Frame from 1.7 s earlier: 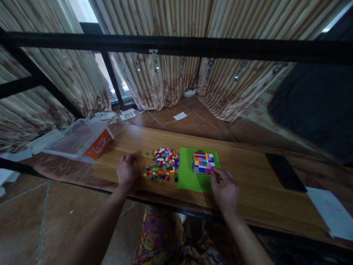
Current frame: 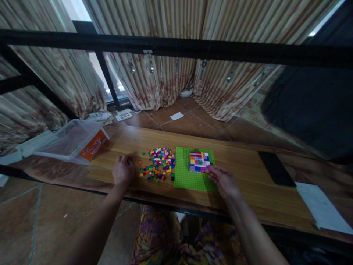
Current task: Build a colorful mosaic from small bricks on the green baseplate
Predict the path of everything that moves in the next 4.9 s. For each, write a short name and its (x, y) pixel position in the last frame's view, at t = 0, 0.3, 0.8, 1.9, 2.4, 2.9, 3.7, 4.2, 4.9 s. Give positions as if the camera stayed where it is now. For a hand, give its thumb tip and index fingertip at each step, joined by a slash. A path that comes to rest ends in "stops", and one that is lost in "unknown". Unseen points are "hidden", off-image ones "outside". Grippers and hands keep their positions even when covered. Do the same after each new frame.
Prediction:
green baseplate with brick mosaic: (196, 169) (196, 169) (196, 169) (196, 169) (201, 169) (207, 173) stops
small magenta brick: (208, 170) (208, 170) (206, 169) (211, 166) (218, 163) (223, 162) stops
right hand: (209, 167)/(211, 167) (209, 166)/(211, 167) (206, 166)/(209, 167) (212, 165)/(211, 166) (216, 163)/(216, 162) (222, 163)/(219, 161) stops

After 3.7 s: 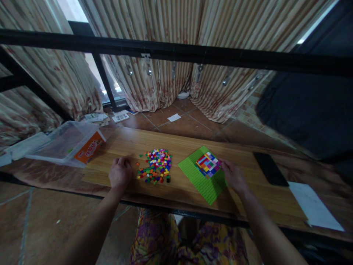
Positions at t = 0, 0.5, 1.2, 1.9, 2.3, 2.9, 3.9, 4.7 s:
right hand: (221, 163)/(216, 160) (221, 163)/(216, 161) (220, 163)/(216, 162) (218, 163)/(215, 164) (218, 162)/(215, 163) (209, 191)/(217, 182) (170, 171)/(163, 167) (169, 174)/(165, 171)

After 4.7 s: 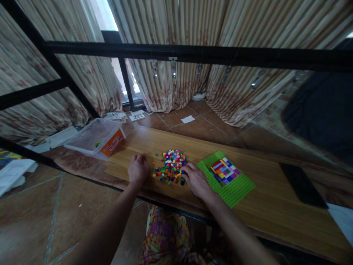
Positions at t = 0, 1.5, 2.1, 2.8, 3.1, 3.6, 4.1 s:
small dark purple brick: (183, 172) (242, 175) (236, 170) (237, 168) (236, 169) hidden hidden
right hand: (184, 175)/(179, 172) (245, 178)/(242, 177) (238, 173)/(237, 173) (238, 168)/(236, 168) (237, 168)/(235, 169) (243, 169)/(239, 169) (204, 188)/(200, 186)

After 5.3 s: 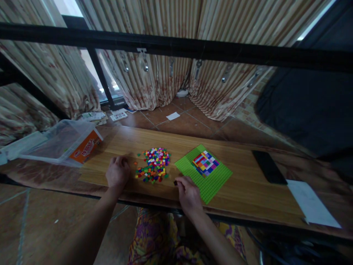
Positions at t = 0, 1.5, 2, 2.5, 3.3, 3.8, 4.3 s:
small black brick: (175, 183) (183, 183) (219, 165) (217, 163) (219, 165) (214, 163) (213, 163)
right hand: (179, 182)/(173, 181) (186, 184)/(182, 183) (223, 166)/(217, 162) (218, 165)/(215, 162) (222, 169)/(218, 166) (216, 164)/(214, 163) (215, 164)/(212, 163)

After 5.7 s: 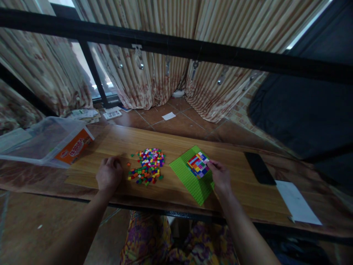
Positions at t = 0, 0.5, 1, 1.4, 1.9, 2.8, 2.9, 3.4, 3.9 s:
tiny orange brick: hidden hidden hidden hidden (156, 173) (206, 163) stops
right hand: (208, 162)/(208, 162) (189, 171)/(185, 168) (144, 175)/(142, 176) (140, 175)/(140, 176) (159, 175)/(155, 175) (208, 164)/(205, 163) (208, 164)/(206, 164) (209, 169)/(206, 165) (209, 171)/(205, 165)

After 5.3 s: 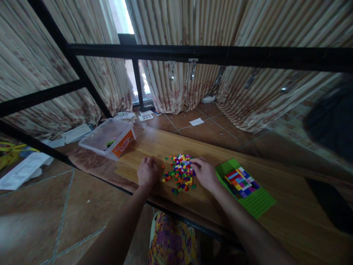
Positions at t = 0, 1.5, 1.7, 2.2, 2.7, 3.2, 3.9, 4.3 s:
small blue brick: (191, 161) (203, 180) (203, 180) (198, 175) hidden hidden hidden hidden
right hand: (192, 165)/(188, 163) (204, 181)/(201, 176) (205, 181)/(203, 179) (199, 178)/(196, 176) (193, 170)/(190, 170) (193, 168)/(191, 170) (191, 169)/(189, 171) (195, 175)/(192, 176)

